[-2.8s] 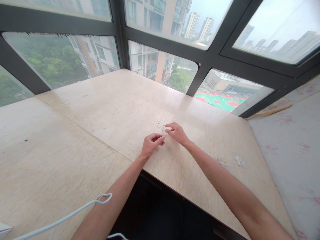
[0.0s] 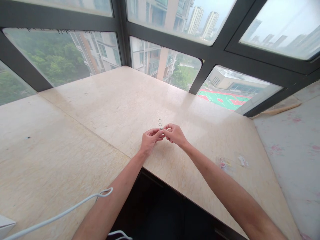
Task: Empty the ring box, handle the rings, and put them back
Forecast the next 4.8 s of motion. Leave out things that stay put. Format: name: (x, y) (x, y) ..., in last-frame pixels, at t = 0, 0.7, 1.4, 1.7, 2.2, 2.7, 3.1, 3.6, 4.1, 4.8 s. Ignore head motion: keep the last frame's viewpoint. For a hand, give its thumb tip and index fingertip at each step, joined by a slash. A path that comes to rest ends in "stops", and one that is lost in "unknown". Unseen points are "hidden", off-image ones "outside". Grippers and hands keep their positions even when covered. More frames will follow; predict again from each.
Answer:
bunch of small rings: (162, 129) (161, 131) (160, 130) (159, 129) (160, 130) (161, 129) (170, 136) (217, 170) (230, 182) (230, 183)
left hand: (163, 131)/(162, 131) (160, 129)/(160, 130) (160, 129)/(160, 130) (159, 128)/(159, 129) (160, 129)/(160, 130) (160, 128)/(160, 129) (172, 136)/(170, 135) (221, 169)/(216, 169) (235, 183)/(231, 183) (233, 184)/(228, 183)
right hand: (161, 131)/(164, 132) (161, 132)/(163, 133) (164, 127)/(161, 129) (162, 124)/(160, 123) (162, 123)/(162, 123) (167, 134)/(168, 135) (195, 155)/(195, 155) (227, 175)/(222, 174) (231, 182)/(228, 184) (232, 186)/(227, 187)

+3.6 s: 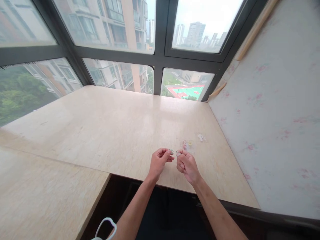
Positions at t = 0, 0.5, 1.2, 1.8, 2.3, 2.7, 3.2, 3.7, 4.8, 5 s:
bunch of small rings: (171, 153) (185, 159) (185, 159) (184, 162) (186, 164) (184, 164) (184, 163) (185, 161) stops
left hand: (172, 151)/(172, 153) (186, 157)/(186, 159) (185, 159)/(185, 160) (183, 160)/(183, 163) (186, 160)/(185, 163) (183, 161)/(184, 163) (184, 162)/(185, 163) (186, 164)/(187, 162) (183, 158)/(183, 159) (184, 160)/(184, 158)
right hand: (176, 154)/(177, 155) (185, 158)/(186, 161) (186, 161)/(186, 164) (187, 164)/(188, 166) (188, 164)/(188, 166) (185, 165)/(186, 166) (184, 164)/(185, 166) (184, 164)/(186, 165) (185, 160)/(181, 158) (186, 160)/(183, 161)

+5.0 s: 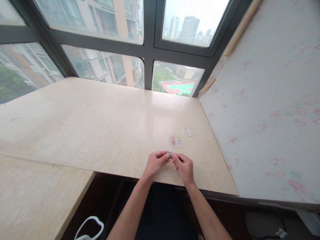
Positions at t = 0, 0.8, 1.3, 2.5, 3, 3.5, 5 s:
bunch of small rings: (170, 155) (163, 150) (170, 153) (170, 155) (172, 158) (175, 157) (182, 148)
left hand: (171, 155)/(171, 153) (165, 148)/(165, 150) (171, 152)/(170, 153) (171, 154)/(172, 156) (172, 160)/(173, 160) (174, 155)/(174, 158) (183, 147)/(182, 146)
right hand: (173, 154)/(171, 156) (163, 161)/(161, 156) (173, 155)/(172, 156) (172, 156)/(170, 154) (174, 159)/(173, 161) (178, 158)/(178, 161) (184, 146)/(182, 146)

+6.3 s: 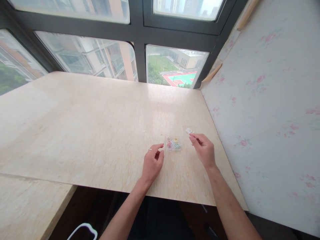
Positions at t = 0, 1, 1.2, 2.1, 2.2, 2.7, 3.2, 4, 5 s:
clear plastic lid with white label: (189, 131) (196, 132) (199, 134) (171, 146) (172, 145) (174, 143) stops
left hand: (162, 151)/(164, 146) (162, 152)/(165, 148) (162, 152)/(165, 149) (169, 160)/(163, 143) (168, 160)/(163, 143) (168, 159)/(163, 143) (167, 158)/(164, 143) (170, 148)/(173, 141) (174, 149)/(173, 137)
right hand: (192, 137)/(189, 135) (190, 135)/(196, 119) (192, 138)/(202, 121) (175, 153)/(173, 130) (174, 152)/(173, 129) (173, 149)/(172, 128) (174, 150)/(173, 129) (180, 151)/(177, 140) (180, 151)/(177, 142)

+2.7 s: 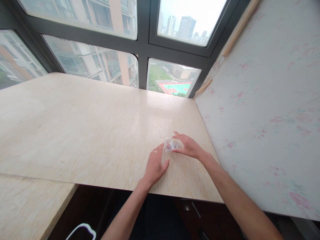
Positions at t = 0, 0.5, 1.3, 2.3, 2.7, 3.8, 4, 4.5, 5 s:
left hand: (168, 159)/(164, 144) (167, 158)/(165, 144) (170, 149)/(172, 143) (173, 150)/(172, 140) (172, 151)/(171, 142) (169, 152)/(169, 141) (169, 152)/(165, 137) (160, 146)/(161, 143) (158, 150)/(161, 148)
right hand: (172, 150)/(172, 131) (173, 151)/(173, 132) (178, 152)/(176, 142) (178, 152)/(175, 144) (178, 153)/(175, 145) (178, 151)/(175, 144) (177, 152)/(178, 140) (179, 152)/(179, 143) (181, 149)/(180, 145)

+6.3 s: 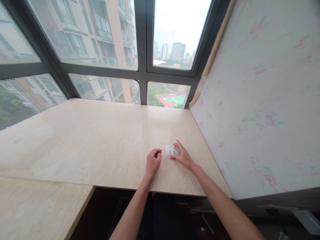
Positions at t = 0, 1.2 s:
clear plastic ring box: (172, 151) (192, 159)
clear plastic lid with white label: (172, 149) (193, 158)
left hand: (159, 153)/(162, 152) (156, 176)/(158, 176)
right hand: (171, 156)/(176, 140) (184, 206)/(186, 225)

